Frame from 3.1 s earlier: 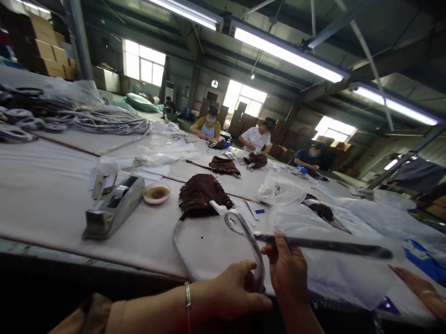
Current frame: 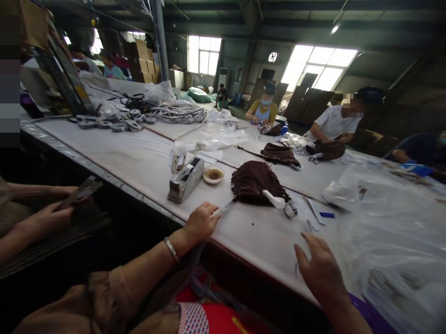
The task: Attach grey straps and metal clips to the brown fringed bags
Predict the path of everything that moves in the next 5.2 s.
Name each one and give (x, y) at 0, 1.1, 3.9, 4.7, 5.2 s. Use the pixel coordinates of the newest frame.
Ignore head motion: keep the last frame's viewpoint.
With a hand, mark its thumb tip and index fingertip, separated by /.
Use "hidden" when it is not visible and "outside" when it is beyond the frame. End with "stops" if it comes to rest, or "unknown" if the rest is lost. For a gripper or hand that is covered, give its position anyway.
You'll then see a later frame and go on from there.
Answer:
grey plastic-wrapped strap: (197, 260) (230, 254) (241, 219) (242, 235) (252, 251)
left hand: (222, 217)/(222, 212) (235, 204)/(235, 209) (230, 186)/(232, 187) (235, 196)/(233, 195) unknown
right hand: (293, 249)/(297, 236) (239, 223)/(237, 228) (256, 237)/(249, 234) (250, 243)/(243, 242) (244, 237)/(242, 240)

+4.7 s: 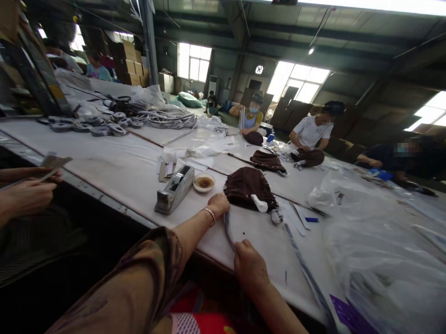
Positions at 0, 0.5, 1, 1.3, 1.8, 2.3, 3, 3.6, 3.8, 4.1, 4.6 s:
grey plastic-wrapped strap: (233, 247) (244, 264) (227, 218) (249, 280) (247, 271) (288, 329) (249, 282) (233, 248) (233, 254) (155, 279) (148, 273)
right hand: (242, 255)/(235, 254) (236, 250)/(234, 252) (232, 229)/(231, 218) (233, 219)/(230, 221) (248, 280)/(248, 290) outside (264, 301)/(257, 307) (313, 283)/(309, 289) (304, 288)/(299, 292) (272, 288)/(268, 289) (281, 299)/(279, 305)

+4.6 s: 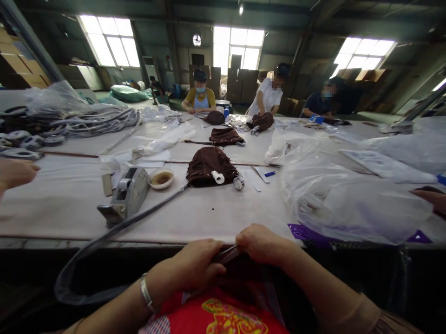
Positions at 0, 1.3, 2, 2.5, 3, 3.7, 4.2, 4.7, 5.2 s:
grey plastic-wrapped strap: (91, 299) (92, 299) (81, 302) (75, 307) (78, 305) (90, 285) (86, 281) (84, 275) (77, 264)
left hand: (228, 266)/(233, 257) (220, 246)/(216, 259) (223, 227)/(225, 242) (216, 223)/(218, 237) (213, 242)/(208, 255) (156, 260)/(162, 239) (232, 231)/(234, 231) (220, 233)/(225, 229) (226, 222)/(227, 223)
right hand: (244, 249)/(245, 253) (239, 225)/(236, 227) (220, 218)/(210, 225) (225, 219)/(214, 217) unknown

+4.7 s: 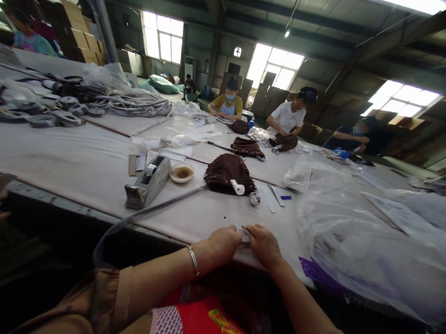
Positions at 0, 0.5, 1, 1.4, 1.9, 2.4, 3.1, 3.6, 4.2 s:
grey plastic-wrapped strap: (101, 246) (99, 233) (106, 229) (126, 219) (130, 218) (114, 224) (119, 221) (129, 216) (133, 215)
left hand: (231, 245)/(236, 243) (239, 235)/(238, 237) (245, 236)/(244, 234) (243, 228)/(242, 232) (244, 230)/(245, 232) (234, 229)/(234, 231) (231, 224)/(232, 226) (228, 225)/(228, 226) (229, 223)/(232, 221)
right hand: (253, 233)/(245, 230) (250, 235)/(245, 240) (252, 232)/(248, 226) (249, 224)/(248, 237) (247, 227)/(249, 234) (241, 224)/(245, 229) (238, 219)/(241, 223) stops

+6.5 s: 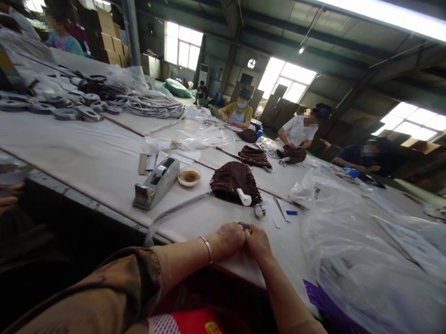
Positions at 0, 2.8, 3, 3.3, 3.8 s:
grey plastic-wrapped strap: (159, 219) hidden (180, 230) (187, 227) (194, 224)

